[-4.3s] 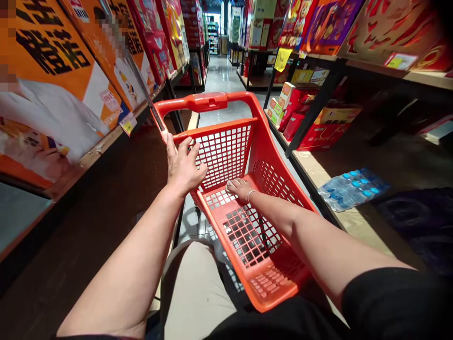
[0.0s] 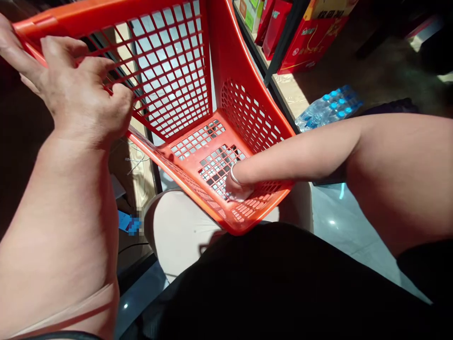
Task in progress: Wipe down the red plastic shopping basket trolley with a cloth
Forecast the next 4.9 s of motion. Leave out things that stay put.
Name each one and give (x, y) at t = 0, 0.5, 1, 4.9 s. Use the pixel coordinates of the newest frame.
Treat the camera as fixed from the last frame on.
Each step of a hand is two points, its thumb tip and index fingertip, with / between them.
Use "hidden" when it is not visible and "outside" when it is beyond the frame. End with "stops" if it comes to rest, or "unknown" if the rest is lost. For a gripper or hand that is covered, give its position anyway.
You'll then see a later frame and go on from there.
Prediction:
red plastic shopping trolley: hidden (189, 109) (187, 124) (191, 150)

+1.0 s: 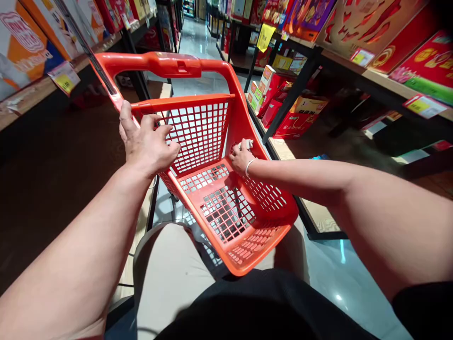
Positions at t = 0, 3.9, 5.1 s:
red plastic shopping trolley: (210, 168) (207, 188) (211, 185)
small off-white cloth: (246, 145) hidden (213, 122)
left hand: (181, 140)/(176, 128) (160, 149)/(157, 121) (162, 138)/(136, 100)

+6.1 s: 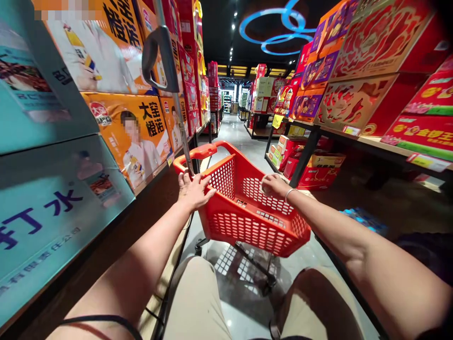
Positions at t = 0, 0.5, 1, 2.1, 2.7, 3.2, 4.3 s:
red plastic shopping trolley: (242, 201) (247, 191) (253, 196) (257, 198) (255, 196) (253, 197) (250, 193)
small off-white cloth: (265, 187) (255, 187) (262, 189) (257, 201) (273, 199) (265, 204) (237, 222)
left hand: (214, 190)/(210, 178) (226, 195)/(221, 180) (224, 203)/(218, 199) (231, 207)/(220, 199) (229, 208)/(221, 197) (226, 205)/(220, 196) (225, 205)/(218, 196)
right hand: (263, 189)/(259, 186) (253, 194)/(251, 184) (257, 195)/(259, 184) (252, 207)/(253, 192) (267, 202)/(266, 193) (260, 207)/(257, 199) (234, 232)/(229, 224)

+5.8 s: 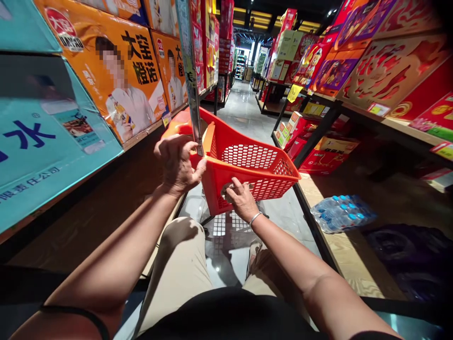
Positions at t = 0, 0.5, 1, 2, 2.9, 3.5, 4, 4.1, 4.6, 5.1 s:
red plastic shopping trolley: (235, 162) (232, 163) (225, 163) (226, 160) (224, 156) (220, 158) (226, 156) (225, 158) (220, 161) (220, 159)
small off-white cloth: (229, 191) (239, 184) (256, 174) (239, 169) (253, 174) (245, 172) (258, 179) (260, 180) (261, 182) (251, 195)
left hand: (205, 161)/(200, 145) (226, 171)/(224, 165) (219, 170)/(219, 167) (227, 176)/(224, 167) (233, 178)/(235, 165) (225, 176)/(231, 165) (225, 177)/(231, 166) (224, 178)/(231, 167) (223, 177)/(228, 165) (221, 174)/(224, 166)
right hand: (232, 196)/(225, 192) (242, 191)/(236, 184) (258, 183)/(256, 169) (240, 173)/(238, 166) (250, 185)/(244, 180) (241, 185)/(236, 180) unknown

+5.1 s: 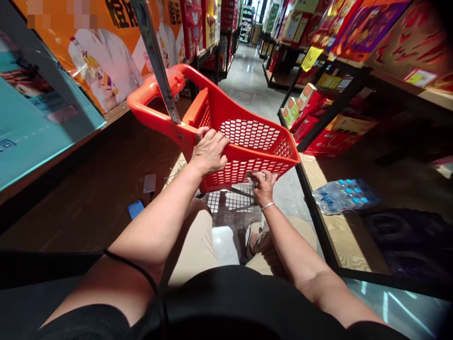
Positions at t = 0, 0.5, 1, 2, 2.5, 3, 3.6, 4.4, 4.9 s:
red plastic shopping trolley: (223, 137) (222, 137) (222, 138) (222, 131) (222, 130) (222, 132) (222, 132) (236, 141) (247, 145)
small off-white cloth: (255, 178) (260, 178) (244, 152) (279, 159) (276, 163) (284, 161) (279, 169) (300, 173) (309, 179)
left hand: (224, 154)/(228, 145) (224, 153)/(228, 144) (224, 153)/(229, 145) (217, 143)/(216, 138) (235, 150)/(236, 143) (233, 150)/(234, 146) (244, 162)/(249, 152) (266, 162)/(267, 163) (270, 168)/(277, 169)
right hand: (259, 186)/(253, 176) (266, 184)/(260, 176) (253, 166)/(246, 149) (278, 165)/(276, 155) (274, 177)/(269, 167) (282, 171)/(284, 157) (277, 175)/(275, 162) (295, 179)/(298, 167) (304, 184)/(305, 173)

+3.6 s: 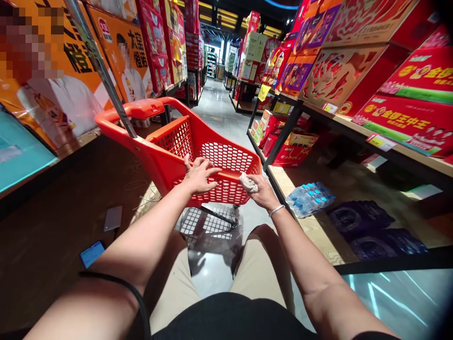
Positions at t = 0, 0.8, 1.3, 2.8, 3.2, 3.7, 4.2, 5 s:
red plastic shopping trolley: (193, 156) (207, 163) (217, 166) (209, 149) (225, 150) (221, 152) (209, 148) (195, 143)
small off-white cloth: (248, 183) (266, 185) (274, 189) (256, 164) (258, 174) (261, 189) (246, 189) (229, 202)
left hand: (216, 182)/(220, 171) (236, 179)/(237, 179) (239, 184)/(246, 184) (231, 165)/(232, 161) (230, 162)/(230, 161) (223, 161)/(220, 165) (229, 172)/(228, 175) (224, 170)/(224, 174)
right hand: (247, 189)/(244, 178) (263, 191)/(263, 180) (271, 194)/(270, 185) (252, 165)/(255, 163) (254, 179)/(259, 171) (258, 192)/(257, 183) (240, 201)/(235, 190) (233, 209)/(223, 201)

